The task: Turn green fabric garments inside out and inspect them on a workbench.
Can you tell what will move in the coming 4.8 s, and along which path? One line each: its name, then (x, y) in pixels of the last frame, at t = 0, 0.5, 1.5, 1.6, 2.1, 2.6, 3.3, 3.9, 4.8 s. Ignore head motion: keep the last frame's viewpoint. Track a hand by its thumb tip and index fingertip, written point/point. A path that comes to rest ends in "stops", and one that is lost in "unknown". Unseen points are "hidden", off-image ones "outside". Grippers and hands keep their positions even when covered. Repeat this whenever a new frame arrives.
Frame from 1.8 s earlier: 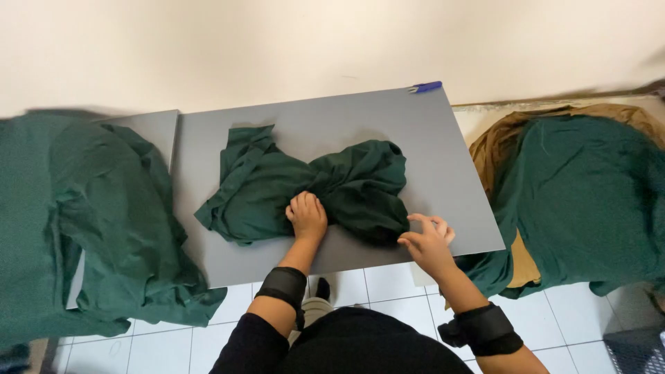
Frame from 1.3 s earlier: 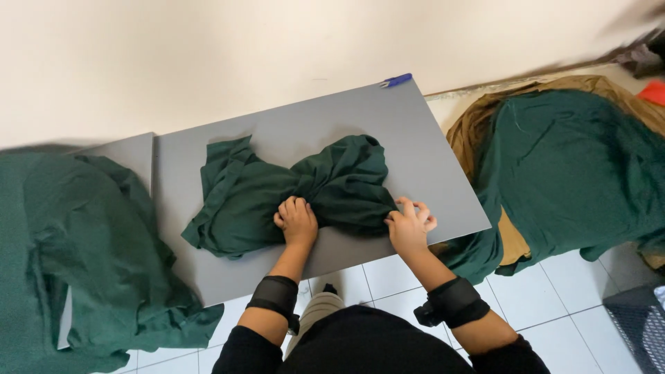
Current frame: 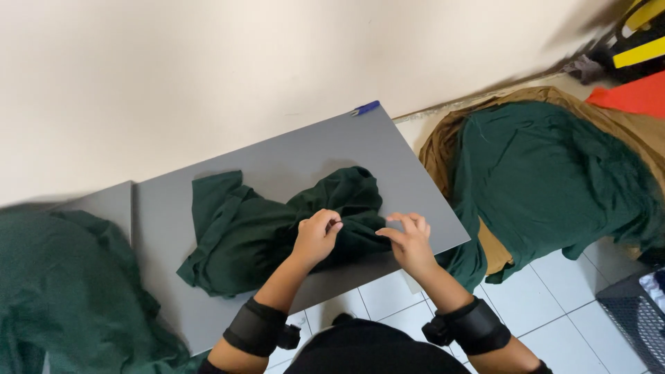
dark green long-sleeved shirt: (279, 231) (281, 230) (285, 242) (286, 243) (242, 227) (237, 244) (233, 243) (236, 239) (244, 232)
left hand: (340, 224)/(337, 221) (342, 222)/(339, 216) (275, 227)/(275, 230) (240, 226)/(243, 223) (193, 242)/(180, 235) (324, 260)/(323, 249) (282, 247)/(283, 246) (320, 263)/(313, 244) (359, 282)/(349, 264)
right hand: (395, 240)/(380, 235) (371, 229)/(374, 228) (378, 236)/(376, 238) (400, 226)/(397, 227) (394, 231)/(397, 227) (334, 264)/(334, 261) (335, 255)/(333, 254) (338, 248)/(338, 245) (359, 267)/(356, 256)

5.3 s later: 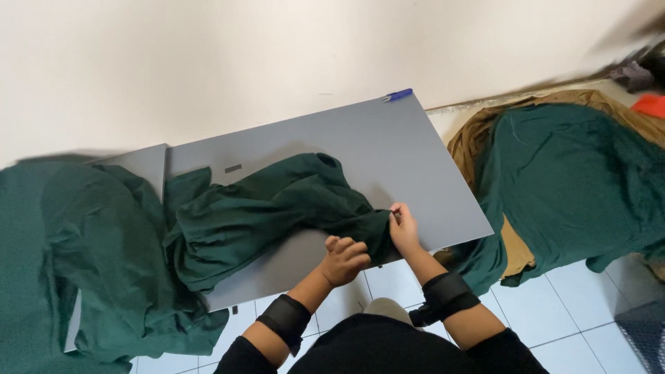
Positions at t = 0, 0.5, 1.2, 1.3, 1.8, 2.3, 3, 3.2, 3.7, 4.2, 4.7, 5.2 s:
dark green long-sleeved shirt: (270, 206) (263, 209) (266, 210) (268, 211) (271, 208) (275, 210) (279, 208) (275, 209) (274, 211) (277, 206) (281, 212) (286, 205)
left hand: (364, 259)/(366, 260) (359, 240)/(361, 219) (341, 230)/(341, 227) (340, 230)/(339, 228) (362, 239)/(365, 231) (359, 208)/(356, 210) (387, 242)/(377, 211) (387, 247)/(375, 211) (383, 266)/(391, 245) (364, 308)/(370, 311) (391, 231)/(381, 228) (386, 216)/(387, 209)
right hand: (391, 216)/(389, 213) (382, 245)/(380, 239) (401, 229)/(398, 228) (416, 233)/(406, 230) (401, 243)/(410, 243) (411, 230)/(412, 228) (391, 231)/(399, 224) (391, 221)/(396, 219) (402, 217)/(400, 217) (406, 245)/(404, 232) (409, 225)/(409, 222) (411, 230)/(411, 228)

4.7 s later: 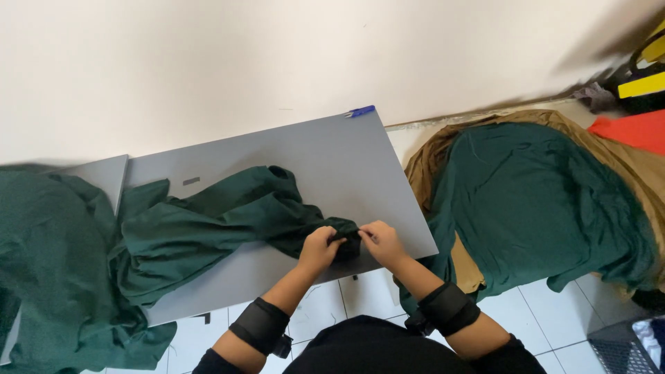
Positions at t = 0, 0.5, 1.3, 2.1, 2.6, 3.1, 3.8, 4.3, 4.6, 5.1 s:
left hand: (343, 240)/(334, 237) (338, 225)/(339, 218) (341, 227)/(339, 217) (329, 238)/(335, 229) (354, 227)/(348, 223) (351, 242)/(343, 209) (328, 221)/(321, 207) (325, 223)/(322, 211) (322, 222)/(321, 212) (318, 222)/(316, 210)
right hand: (360, 235)/(360, 231) (361, 239)/(361, 237) (368, 242)/(363, 240) (376, 215)/(380, 216) (366, 232)/(367, 229) (367, 238)/(363, 232) (364, 214)/(363, 208) (367, 220)/(362, 215) (415, 203)/(420, 205) (401, 233)/(400, 223)

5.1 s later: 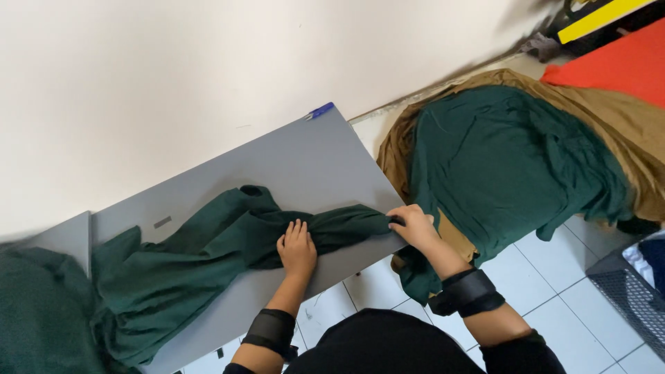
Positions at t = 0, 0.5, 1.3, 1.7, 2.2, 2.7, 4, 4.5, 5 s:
dark green long-sleeved shirt: (208, 255) (213, 255) (209, 252) (209, 250) (204, 252) (201, 252) (214, 251) (218, 251) (218, 245)
left hand: (308, 234)/(303, 222) (368, 232)/(363, 230) (348, 244)/(350, 230) (347, 249)/(352, 241) (349, 244)/(351, 240) (353, 249)/(352, 242) (348, 247)/(348, 239) (344, 248)/(341, 244) (356, 249)/(342, 235)
right hand: (391, 226)/(388, 216) (378, 218)/(382, 216) (372, 238)/(366, 234) (369, 246)/(365, 230) (396, 207)/(394, 204) (374, 229)/(377, 229) (369, 226)/(362, 221) (366, 209)/(366, 209) (389, 232)/(390, 225)

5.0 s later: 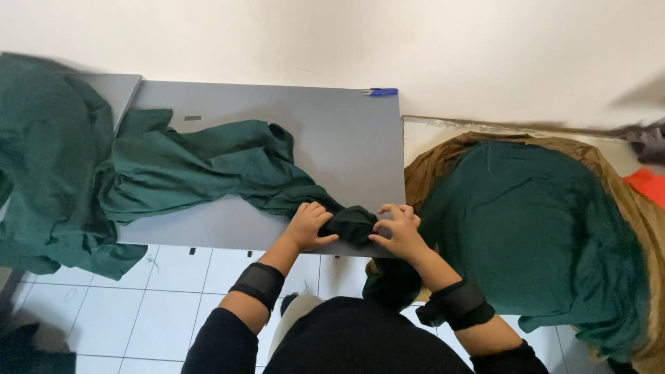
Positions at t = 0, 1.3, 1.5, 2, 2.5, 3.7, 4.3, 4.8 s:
dark green long-sleeved shirt: (220, 166) (231, 166) (230, 166) (227, 167) (231, 173) (263, 187) (251, 82) (295, 174)
left hand: (335, 238)/(330, 218) (345, 222)/(345, 219) (345, 223)/(345, 220) (347, 229)/(348, 224) (316, 219)/(323, 194) (182, 198)/(177, 192) (81, 134)/(71, 124) (155, 206)/(152, 188)
right hand: (373, 240)/(378, 234) (375, 227)/(378, 225) (378, 218)/(380, 218) (388, 235)/(389, 227) (508, 233)/(518, 232) (325, 144)/(334, 130) (377, 41)/(375, 38) (401, 209)/(402, 201)

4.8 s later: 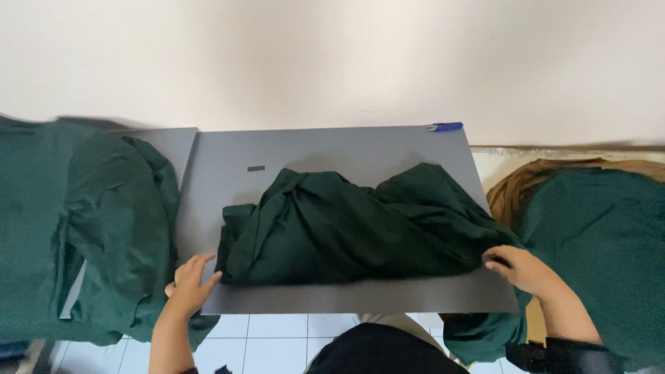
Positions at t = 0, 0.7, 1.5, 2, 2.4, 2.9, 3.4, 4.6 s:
dark green long-sleeved shirt: (359, 231) (349, 238) (351, 267) (348, 248) (331, 214) (338, 263) (338, 256) (344, 258)
left hand: (220, 280)/(214, 260) (234, 213)/(233, 202) (249, 279)/(236, 265) (249, 208)/(249, 205) (124, 215)/(132, 207) (203, 254)/(204, 253) (205, 260)/(211, 264) (241, 279)/(233, 270)
right hand: (487, 266)/(484, 257) (458, 236)/(456, 232) (456, 274)/(461, 255) (451, 207)/(447, 204) (511, 161)/(515, 163) (408, 238)/(404, 236) (390, 241)/(392, 234) (437, 287)/(434, 280)

